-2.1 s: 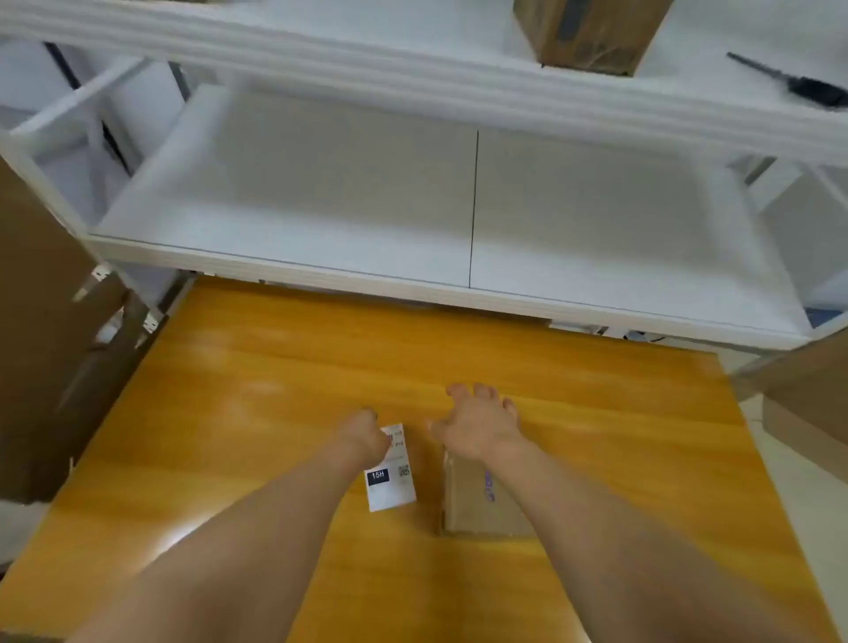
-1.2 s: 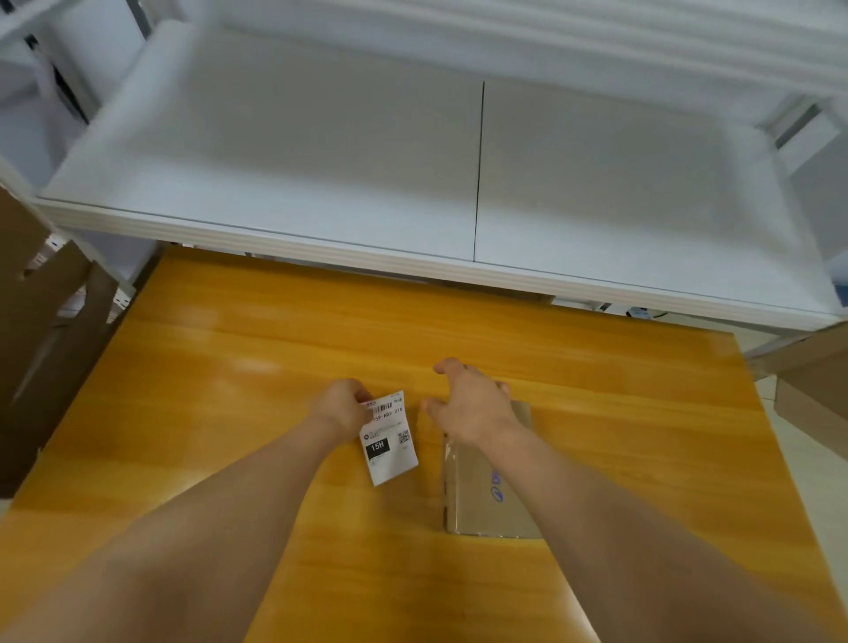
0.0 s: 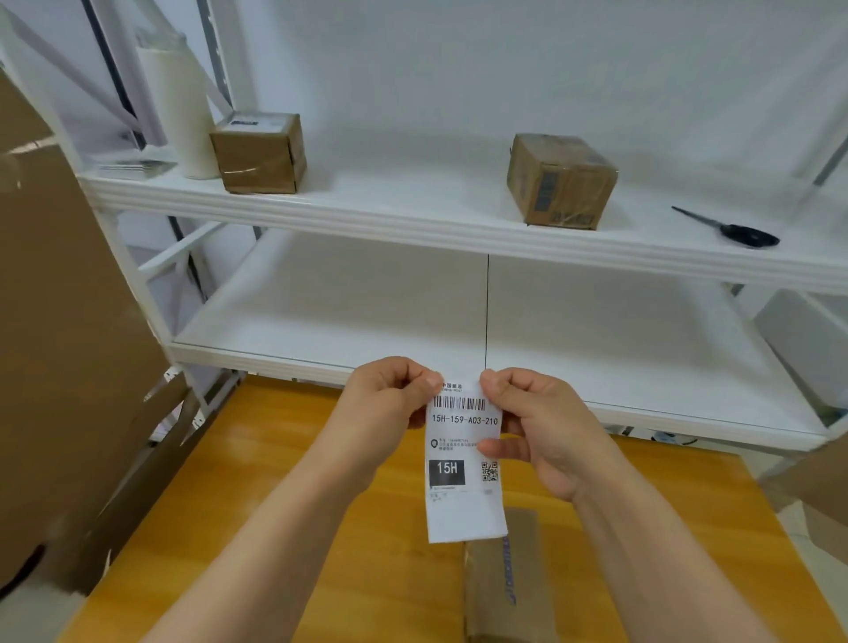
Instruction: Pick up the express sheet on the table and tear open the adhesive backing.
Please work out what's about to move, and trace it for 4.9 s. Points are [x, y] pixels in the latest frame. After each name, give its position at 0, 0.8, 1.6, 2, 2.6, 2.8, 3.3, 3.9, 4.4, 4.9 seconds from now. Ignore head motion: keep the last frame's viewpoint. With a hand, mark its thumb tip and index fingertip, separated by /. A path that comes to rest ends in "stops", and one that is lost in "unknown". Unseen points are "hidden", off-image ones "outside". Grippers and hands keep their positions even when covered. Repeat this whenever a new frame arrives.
white printed shipping label: [465, 460] [464, 388] [457, 321] [463, 317] [478, 311] [488, 308] [499, 318] [481, 341] [482, 329] [510, 320]
left hand: [438, 374]/[438, 396] [424, 375]/[432, 382] [418, 365]/[437, 361] [432, 363]/[439, 363] [435, 361]/[442, 365] [441, 363]/[445, 364] [442, 348]/[456, 372] [443, 368]/[457, 380] [471, 393]/[464, 371] [470, 375]/[475, 358]
right hand: [479, 375]/[471, 395] [437, 376]/[441, 377] [436, 372]/[430, 353] [444, 370]/[435, 348] [446, 369]/[445, 344] [450, 369]/[449, 344] [455, 387]/[441, 366] [455, 398]/[464, 369] [465, 382]/[459, 380] [485, 369]/[468, 359]

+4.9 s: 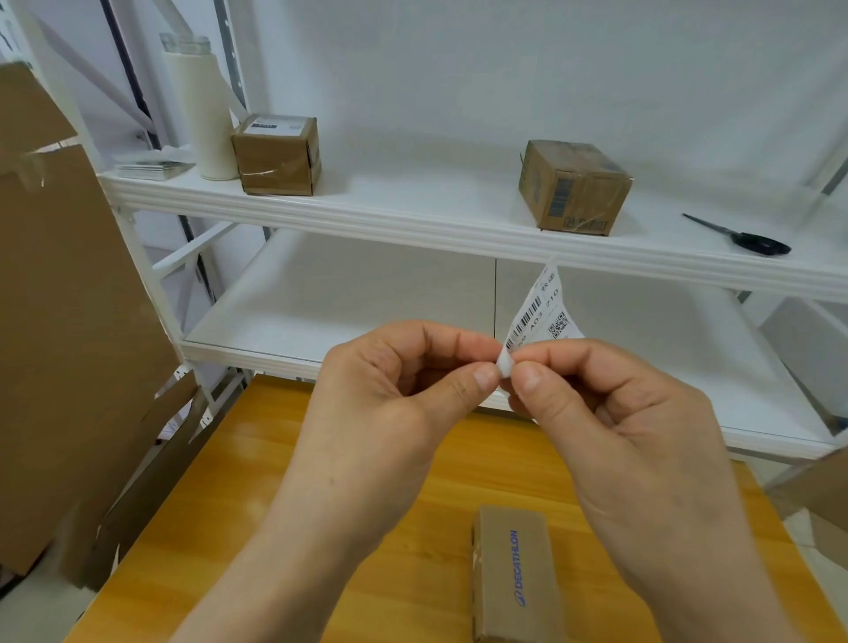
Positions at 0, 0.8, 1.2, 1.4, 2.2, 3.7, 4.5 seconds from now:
white printed shipping label: [543, 322] [543, 329] [543, 339] [522, 392] [559, 355] [539, 312] [488, 431]
left hand: [504, 374]/[509, 358] [507, 361]/[511, 343] [511, 384]/[506, 354] [490, 357]/[501, 358] [521, 422]/[514, 434] [464, 392]/[473, 400] [467, 370]/[488, 375]
right hand: [519, 369]/[502, 359] [514, 362]/[501, 353] [516, 363]/[499, 361] [533, 361]/[530, 348] [578, 322]/[564, 333] [544, 388]/[538, 343] [478, 388]/[478, 357]

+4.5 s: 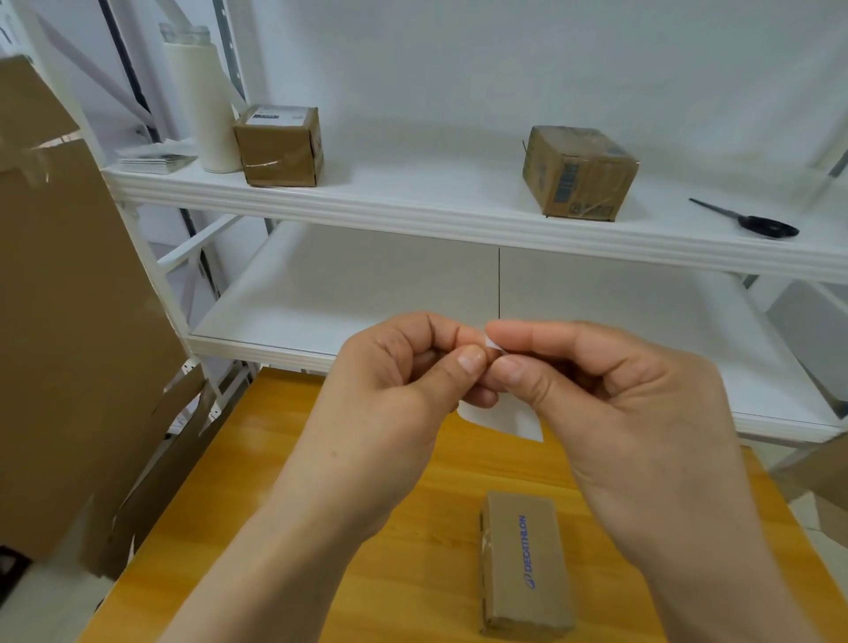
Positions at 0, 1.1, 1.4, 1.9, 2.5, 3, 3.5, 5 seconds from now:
white printed shipping label: [504, 411] [501, 392] [504, 394] [533, 344] [523, 370] [528, 356] [534, 342] [541, 355]
white label backing paper: hidden hidden hidden [488, 331] [502, 320] [486, 354] [468, 340] [436, 368]
left hand: [481, 352]/[502, 356] [491, 333]/[507, 340] [498, 344]/[509, 350] [467, 342]/[471, 351] [554, 344]/[519, 336] [462, 330]/[492, 322] [505, 347]/[494, 329] [439, 365]/[425, 335]
right hand: [492, 369]/[494, 337] [493, 352]/[493, 318] [504, 344]/[499, 333] [568, 305]/[553, 313] [549, 321]/[524, 313] [559, 320]/[554, 289] [528, 346]/[530, 311] [569, 342]/[568, 332]

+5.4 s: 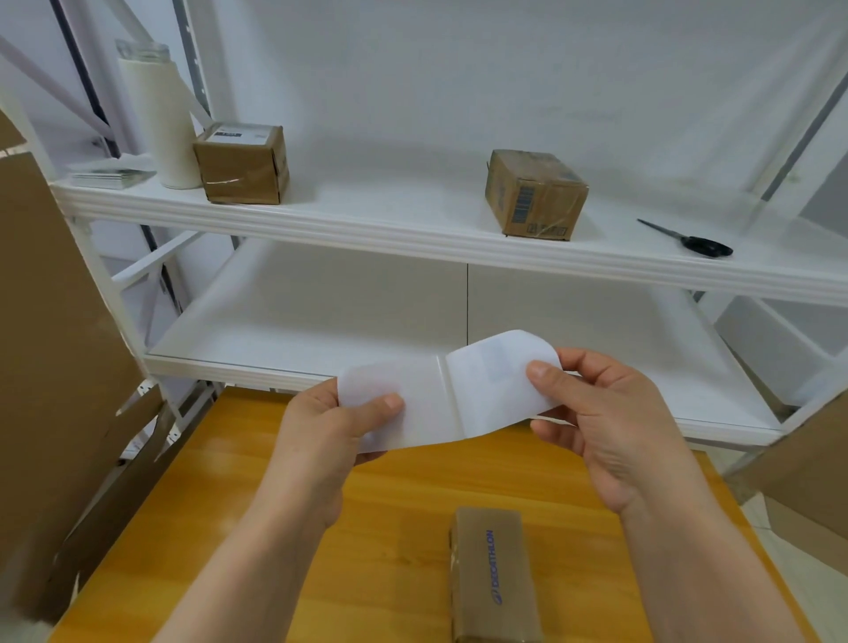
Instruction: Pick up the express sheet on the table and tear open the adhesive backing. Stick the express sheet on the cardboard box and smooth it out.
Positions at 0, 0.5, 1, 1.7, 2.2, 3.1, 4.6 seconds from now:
white printed shipping label: [501, 381] [502, 386] [508, 400] [456, 449] [445, 436] [474, 447] [500, 569]
white label backing paper: [401, 402] [403, 416] [362, 477] [358, 546] [390, 531] stops
left hand: [399, 400]/[391, 381] [376, 416]/[369, 401] [362, 471]/[354, 474] [358, 529]/[341, 549] [415, 437]/[410, 440] [449, 468]/[454, 427] [477, 581]/[481, 542]
right hand: [532, 366]/[532, 355] [540, 366]/[542, 356] [512, 393]/[515, 383] [459, 448]/[461, 438] [452, 447]/[448, 443] [500, 457]/[496, 457] [519, 576]/[516, 557]

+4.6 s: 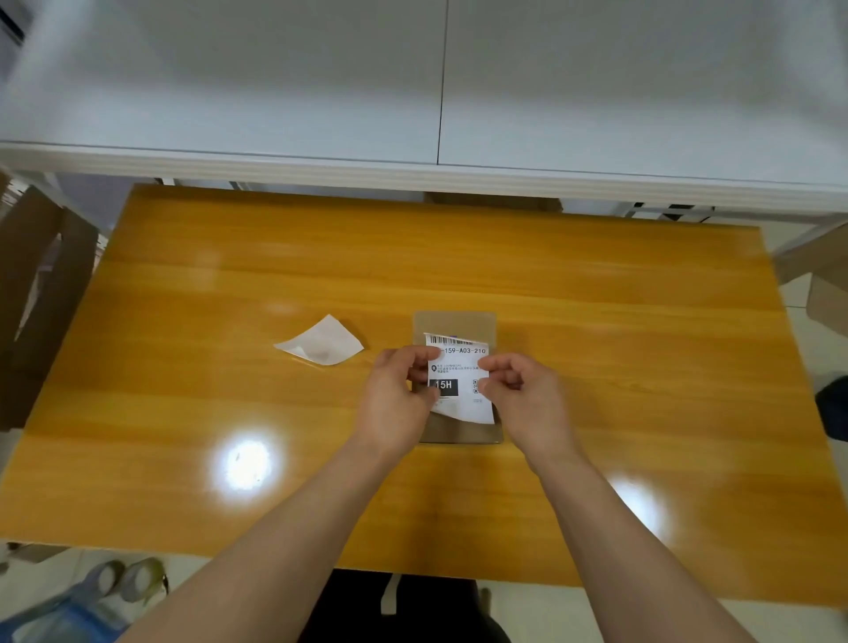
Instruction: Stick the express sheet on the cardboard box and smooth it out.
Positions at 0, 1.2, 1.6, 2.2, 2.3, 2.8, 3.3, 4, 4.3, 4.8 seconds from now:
left hand: [431, 390]/[437, 350] [429, 381]/[435, 349] [429, 379]/[436, 351] [429, 381]/[435, 370] [428, 381]/[434, 371] [425, 381]/[440, 351] [439, 382]/[444, 333] [447, 404]/[438, 326] [445, 417]/[438, 328] [431, 427]/[438, 334]
right hand: [482, 383]/[479, 366] [479, 384]/[484, 353] [477, 387]/[478, 356] [473, 388]/[494, 359] [475, 392]/[494, 375] [469, 393]/[465, 374] [465, 387]/[471, 331] [459, 396]/[476, 324] [453, 411]/[478, 334] [456, 418]/[480, 341]

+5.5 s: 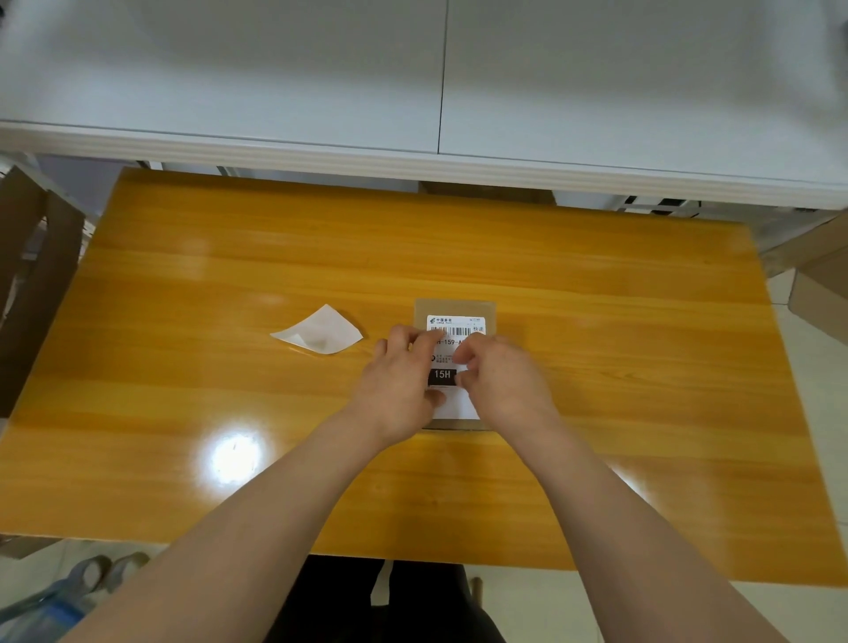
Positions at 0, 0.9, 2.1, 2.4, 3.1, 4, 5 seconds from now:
left hand: [441, 392]/[437, 327] [453, 382]/[431, 281] [434, 305]/[438, 303] [473, 352]/[443, 308] [436, 309]/[421, 305] [451, 318]/[427, 313] [471, 360]/[461, 327]
right hand: [462, 372]/[457, 358] [460, 377]/[488, 296] [487, 307]/[483, 303] [452, 330]/[477, 309] [464, 328]/[493, 312] [468, 323]/[456, 319] [469, 337]/[469, 337]

